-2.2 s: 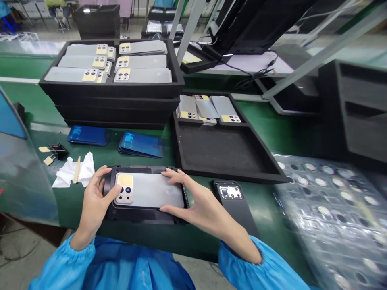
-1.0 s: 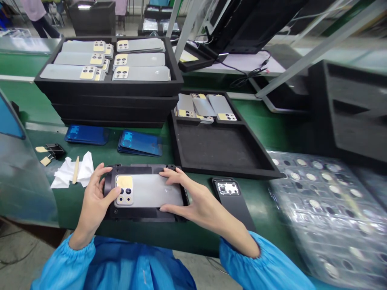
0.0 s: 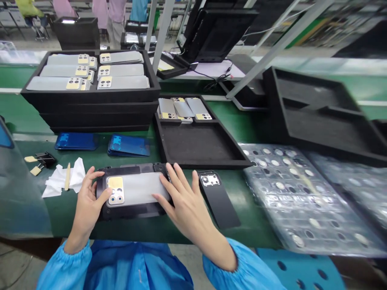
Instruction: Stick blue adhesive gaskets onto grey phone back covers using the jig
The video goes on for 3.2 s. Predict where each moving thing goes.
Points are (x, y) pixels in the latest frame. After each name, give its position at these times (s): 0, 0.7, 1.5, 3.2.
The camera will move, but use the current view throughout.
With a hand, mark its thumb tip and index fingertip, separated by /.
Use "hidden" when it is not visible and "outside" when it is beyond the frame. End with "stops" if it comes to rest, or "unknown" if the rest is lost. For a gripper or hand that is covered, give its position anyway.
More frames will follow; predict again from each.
grey phone back cover: (138, 189) (137, 189) (134, 190) (131, 276)
left hand: (111, 187)/(102, 176) (110, 187)/(103, 177) (108, 197)/(101, 195) (108, 252)/(128, 243)
right hand: (155, 194)/(158, 180) (112, 208)/(121, 185) (150, 177)/(147, 178) (118, 249)/(131, 222)

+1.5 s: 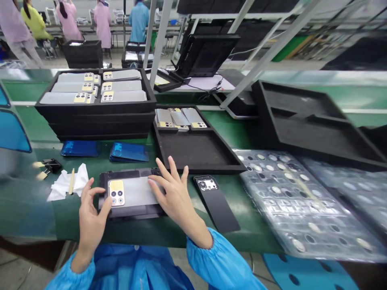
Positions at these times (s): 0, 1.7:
grey phone back cover: (134, 192) (131, 267)
left hand: (111, 198)/(104, 196) (110, 249)/(129, 242)
right hand: (150, 180)/(147, 181) (119, 239)/(130, 214)

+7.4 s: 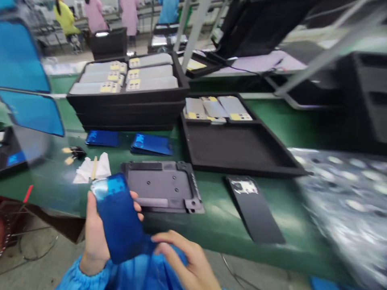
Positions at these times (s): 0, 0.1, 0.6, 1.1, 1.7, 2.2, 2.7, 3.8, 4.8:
grey phone back cover: (119, 217) (114, 214) (112, 211) (112, 211) (111, 212) (109, 211) (106, 211) (120, 242) (115, 221)
left hand: (96, 190)/(131, 198) (91, 189)/(125, 190) (90, 189)/(118, 188) (92, 189)/(121, 189) (92, 188)/(120, 189) (91, 188)/(119, 190) (84, 190)/(113, 185) (110, 212)/(137, 228) (126, 229)/(114, 201)
right hand: (160, 246)/(151, 246) (142, 245)/(139, 255) (136, 234)/(127, 255) (137, 230)/(132, 253) (134, 232)/(131, 253) (131, 232)/(126, 251) (130, 233)/(126, 249) (147, 210)/(143, 217) (135, 227)/(130, 235)

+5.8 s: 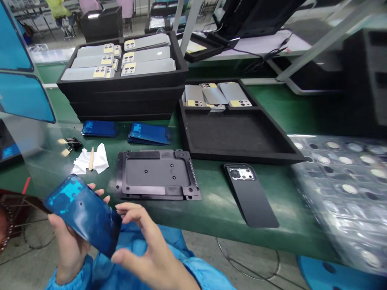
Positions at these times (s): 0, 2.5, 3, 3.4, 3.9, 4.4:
blue adhesive gasket: hidden (4, 152) (122, 118) (168, 164) (153, 168) (154, 166)
clear sheet of blue gaskets: (25, 101) hidden (50, 138) stops
black phone back cover: (250, 195) (250, 195) (250, 195) (250, 195) (250, 195) (246, 182)
right hand: (107, 258)/(120, 226) (5, 200)/outside (83, 152)/(35, 83) (172, 167)/(221, 144) (180, 176)/(202, 156) (238, 189)/(263, 180)

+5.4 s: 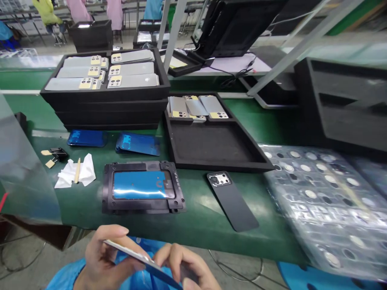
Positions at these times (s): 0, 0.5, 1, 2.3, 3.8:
grey phone back cover: (144, 262) (178, 214) (146, 185) (144, 186) (141, 190)
left hand: (138, 261)/(121, 228) (107, 199)/(105, 180) (115, 178)/(109, 169) (118, 182)/(111, 171) (119, 187)/(116, 176)

